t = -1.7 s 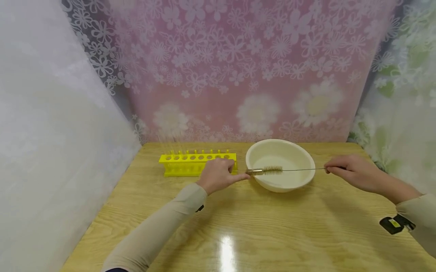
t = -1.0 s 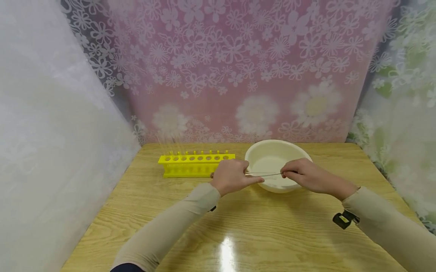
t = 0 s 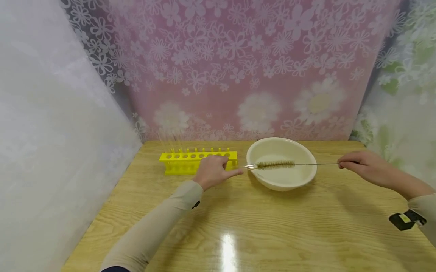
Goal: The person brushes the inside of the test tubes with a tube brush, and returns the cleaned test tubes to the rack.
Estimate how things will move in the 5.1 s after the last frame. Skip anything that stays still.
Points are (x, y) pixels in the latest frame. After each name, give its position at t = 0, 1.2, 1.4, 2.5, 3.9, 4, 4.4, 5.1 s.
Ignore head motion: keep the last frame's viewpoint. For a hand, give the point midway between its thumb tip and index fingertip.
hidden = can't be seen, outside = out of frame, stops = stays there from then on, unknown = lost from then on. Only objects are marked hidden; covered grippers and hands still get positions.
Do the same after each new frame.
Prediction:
wire tube brush with brown bristles: (294, 164) (310, 160) (310, 160) (309, 165) stops
clear glass test tube: (228, 168) (237, 160) (237, 159) (243, 158) (236, 133) (233, 128) (223, 122) (222, 134)
left hand: (237, 172) (248, 165) (249, 163) (253, 162) (239, 138) (236, 133) (231, 127) (233, 137)
right hand: (342, 163) (359, 161) (359, 161) (358, 162) stops

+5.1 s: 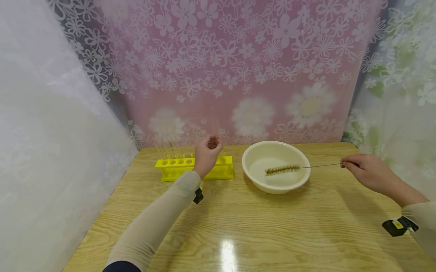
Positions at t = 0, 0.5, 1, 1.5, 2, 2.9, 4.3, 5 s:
wire tube brush with brown bristles: (300, 168) (299, 167) (298, 167) (290, 167) (285, 171) (286, 174) (286, 173) (288, 165)
clear glass test tube: (178, 153) (178, 153) (178, 153) (178, 153) (178, 153) (178, 153) (178, 152) (177, 142)
left hand: (227, 141) (229, 150) (229, 154) (227, 152) (218, 156) (182, 151) (184, 153) (184, 146)
right hand: (344, 162) (343, 161) (341, 161) (329, 160) (321, 168) (322, 169) (323, 167) (328, 161)

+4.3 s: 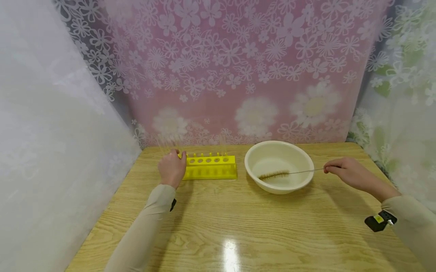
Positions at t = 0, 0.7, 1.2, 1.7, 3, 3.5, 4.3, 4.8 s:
wire tube brush with brown bristles: (289, 173) (292, 165) (294, 163) (296, 161) (301, 159) (298, 161) (271, 166) (250, 169)
clear glass test tube: (181, 151) (180, 141) (185, 137) (204, 142) (232, 163) (234, 166) (238, 166) (246, 168)
left hand: (187, 153) (187, 145) (194, 136) (221, 143) (247, 166) (247, 169) (251, 170) (259, 171)
right hand: (327, 168) (332, 162) (334, 160) (338, 159) (345, 156) (341, 157) (310, 161) (285, 167)

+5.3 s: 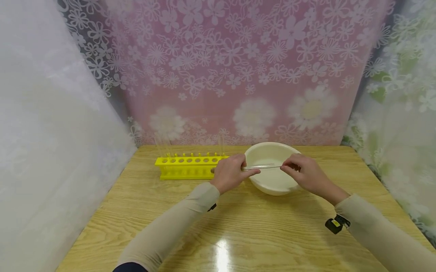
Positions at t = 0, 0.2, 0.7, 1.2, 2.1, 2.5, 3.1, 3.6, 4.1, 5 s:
right hand: (285, 169) (287, 171) (290, 174) (294, 170) (292, 172) (294, 172) (293, 175) (290, 171) (292, 178) (295, 174)

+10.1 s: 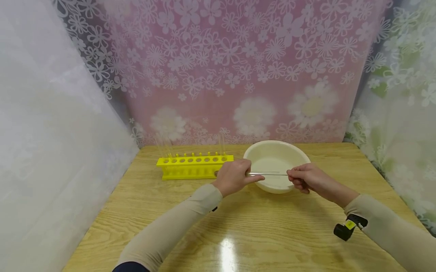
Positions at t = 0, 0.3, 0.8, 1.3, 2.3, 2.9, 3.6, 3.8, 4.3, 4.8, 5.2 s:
wire tube brush with brown bristles: (251, 175) (250, 173) (250, 174) (254, 178) (278, 173) (277, 169) (247, 174) (251, 175) (284, 169) (269, 171) (248, 172)
clear glass test tube: (247, 174) (246, 173) (246, 173) (251, 178) (238, 174) (236, 171) (242, 174) (244, 174) (233, 172) (238, 172) (244, 171)
left hand: (259, 178) (258, 176) (259, 178) (261, 181) (249, 177) (248, 175) (254, 178) (256, 179) (243, 176) (251, 176) (256, 176)
right hand: (292, 176) (291, 173) (290, 180) (295, 183) (323, 175) (319, 169) (287, 176) (291, 177) (327, 167) (309, 171) (287, 174)

